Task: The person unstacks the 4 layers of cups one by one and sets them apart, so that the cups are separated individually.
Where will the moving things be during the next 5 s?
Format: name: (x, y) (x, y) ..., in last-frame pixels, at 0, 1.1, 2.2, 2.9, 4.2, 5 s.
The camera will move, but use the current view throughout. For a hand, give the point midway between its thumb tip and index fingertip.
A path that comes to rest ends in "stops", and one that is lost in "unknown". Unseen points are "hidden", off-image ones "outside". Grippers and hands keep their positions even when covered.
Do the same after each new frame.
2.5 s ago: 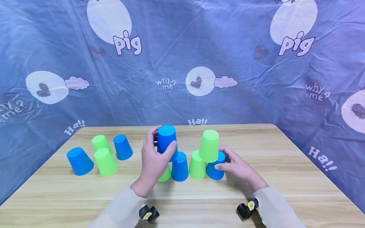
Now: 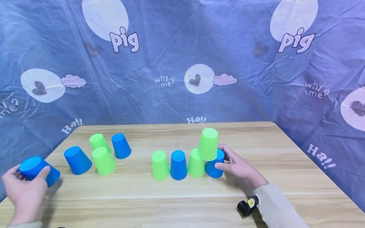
blue plastic cup: (40, 172) (50, 175) stops
green plastic cup: (208, 144) (208, 144) (208, 144) (208, 144) (209, 143) (195, 139)
left hand: (27, 167) (35, 170) (126, 140) (185, 142) (215, 142) (201, 137)

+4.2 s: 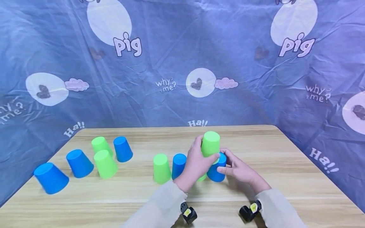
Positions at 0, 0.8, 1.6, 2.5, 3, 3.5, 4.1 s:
green plastic cup: (210, 146) (197, 142) (149, 131) (128, 155) (128, 161) stops
left hand: (217, 145) (203, 140) (153, 130) (127, 153) (126, 158) (127, 161) (123, 150)

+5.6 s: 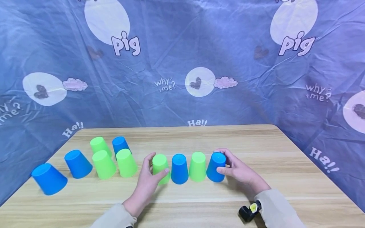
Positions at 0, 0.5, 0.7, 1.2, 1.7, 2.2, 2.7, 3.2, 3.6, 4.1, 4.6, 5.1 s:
green plastic cup: (161, 168) (161, 169) (161, 168) (158, 166) (139, 168) (99, 172) (73, 175) (78, 180) stops
left hand: (163, 162) (165, 163) (165, 163) (162, 160) (143, 162) (98, 164) (69, 167) (73, 172) (74, 173) (66, 157) (107, 150) (155, 156)

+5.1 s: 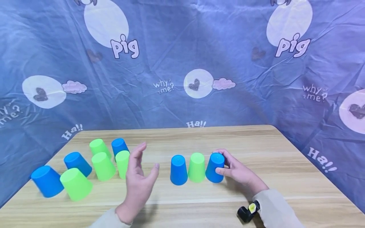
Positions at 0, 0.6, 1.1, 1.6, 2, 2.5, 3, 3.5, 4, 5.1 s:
blue plastic cup: (179, 170) (179, 170) (179, 170) (179, 170) (179, 169) (176, 169) (171, 170) (156, 174) (137, 179) (98, 184)
left hand: (153, 156) (181, 159) (179, 159) (182, 166) (185, 168) (183, 168) (176, 168) (161, 171) (142, 176) (101, 180)

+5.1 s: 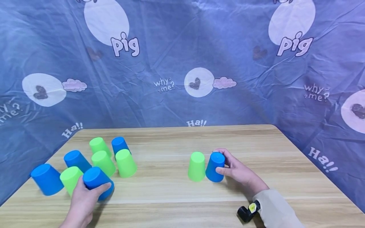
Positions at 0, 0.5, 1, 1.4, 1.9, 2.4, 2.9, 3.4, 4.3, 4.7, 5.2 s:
green plastic cup: (197, 167) (197, 167) (197, 167) (197, 167) (197, 167) (197, 167) (197, 166) (197, 166) (176, 165) (155, 168) (134, 177)

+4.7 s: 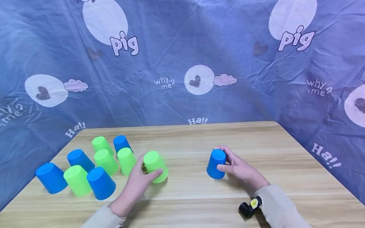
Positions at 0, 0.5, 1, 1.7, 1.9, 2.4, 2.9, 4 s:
green plastic cup: (156, 167) (136, 175) (128, 179) (125, 181) stops
blue plastic cup: (216, 164) (216, 164) (216, 164) (216, 165) (216, 164) (209, 160) (184, 156) (149, 167)
left hand: (160, 162) (140, 171) (130, 175) (129, 178) stops
right hand: (220, 159) (219, 159) (219, 159) (219, 159) (220, 159) (211, 156) (184, 153) (147, 165)

